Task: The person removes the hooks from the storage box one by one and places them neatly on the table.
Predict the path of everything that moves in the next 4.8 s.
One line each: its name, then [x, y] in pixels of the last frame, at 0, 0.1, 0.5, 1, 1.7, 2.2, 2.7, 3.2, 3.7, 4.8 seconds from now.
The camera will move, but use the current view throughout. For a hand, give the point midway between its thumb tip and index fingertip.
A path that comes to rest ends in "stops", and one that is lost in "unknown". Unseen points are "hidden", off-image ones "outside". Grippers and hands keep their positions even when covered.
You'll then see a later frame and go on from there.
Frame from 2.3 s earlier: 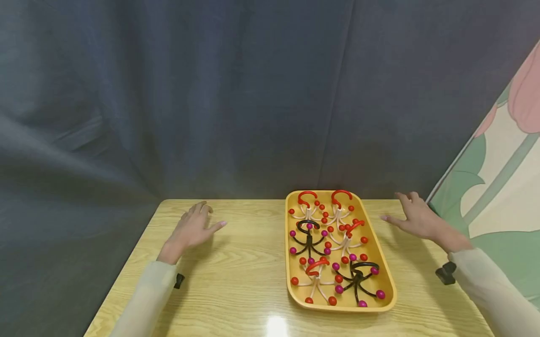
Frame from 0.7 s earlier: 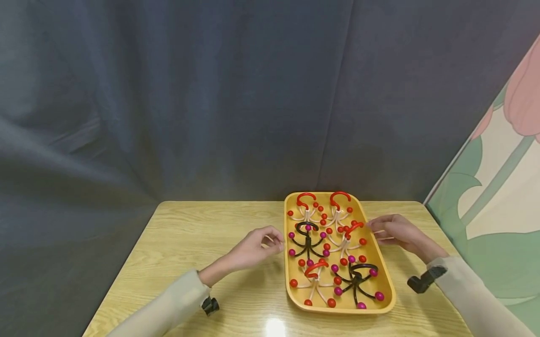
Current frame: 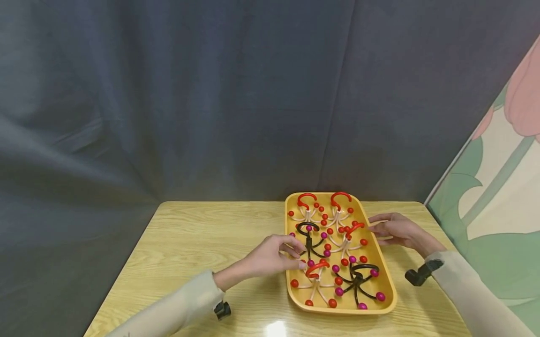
white and red multi-prong hook: [316, 281] [316, 281] [316, 281] [316, 281] [316, 280] [316, 280] [317, 281] [317, 279] [316, 276] [279, 243]
left hand: [313, 260] [314, 262] [318, 269] [319, 271] [319, 271] [318, 270] [318, 269] [318, 267] [315, 259] [276, 225]

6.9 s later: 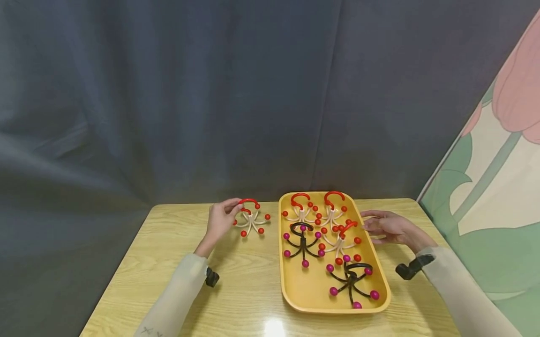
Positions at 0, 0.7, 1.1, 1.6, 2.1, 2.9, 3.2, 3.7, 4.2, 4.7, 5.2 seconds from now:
left hand: [249, 203] [249, 201] [249, 200] [251, 197] [269, 199] [321, 232] [336, 247] [357, 261] [362, 269] stops

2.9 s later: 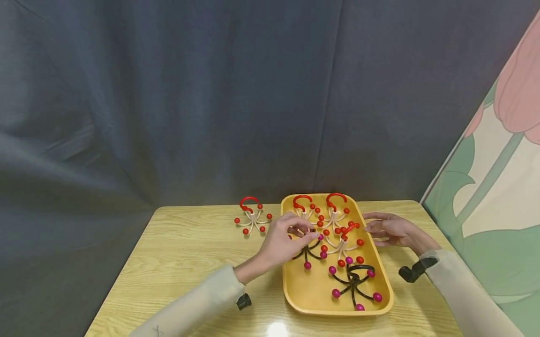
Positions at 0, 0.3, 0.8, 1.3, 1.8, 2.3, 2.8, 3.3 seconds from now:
black and magenta multi-prong hook: [354, 282] [354, 282] [354, 282] [354, 282] [354, 281] [354, 282] [353, 268] [336, 239]
left hand: [322, 233] [338, 249] [359, 262] [364, 271] [363, 268] [364, 269] [362, 251] [338, 218]

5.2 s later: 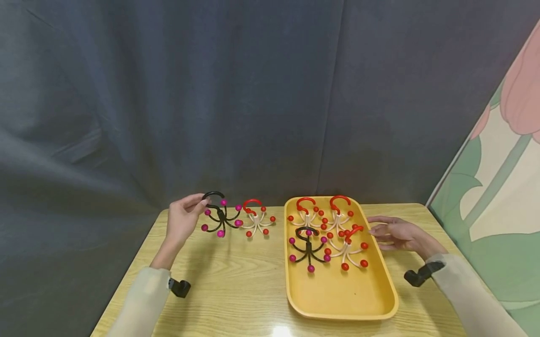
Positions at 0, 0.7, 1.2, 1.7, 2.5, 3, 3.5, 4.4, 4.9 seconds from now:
left hand: [213, 199] [214, 203] [217, 206] [219, 205] [222, 201] [241, 200] [287, 222] [310, 230] [307, 233]

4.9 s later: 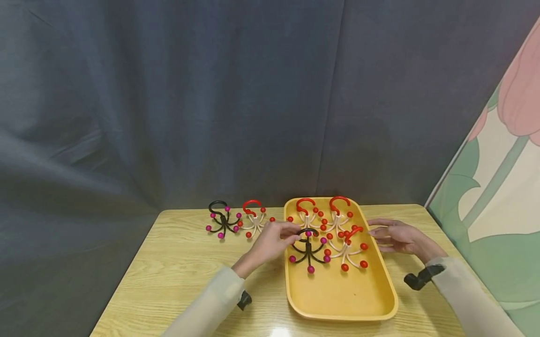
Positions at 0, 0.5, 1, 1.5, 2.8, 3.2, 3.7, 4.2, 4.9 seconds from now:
black and magenta multi-prong hook: [308, 249] [309, 248] [308, 249] [309, 245] [261, 239] [252, 243] [254, 245] stops
left hand: [307, 234] [307, 235] [310, 233] [310, 229] [259, 223] [250, 227] [252, 230] stops

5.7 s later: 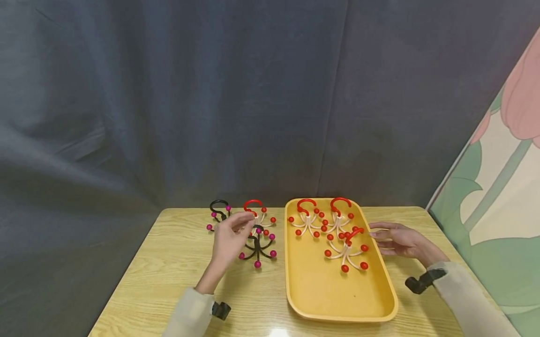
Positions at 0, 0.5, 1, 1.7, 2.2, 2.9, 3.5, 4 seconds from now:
left hand: [262, 219] [293, 219] [319, 224] [349, 229] [360, 232] [363, 234] [357, 234] [356, 235]

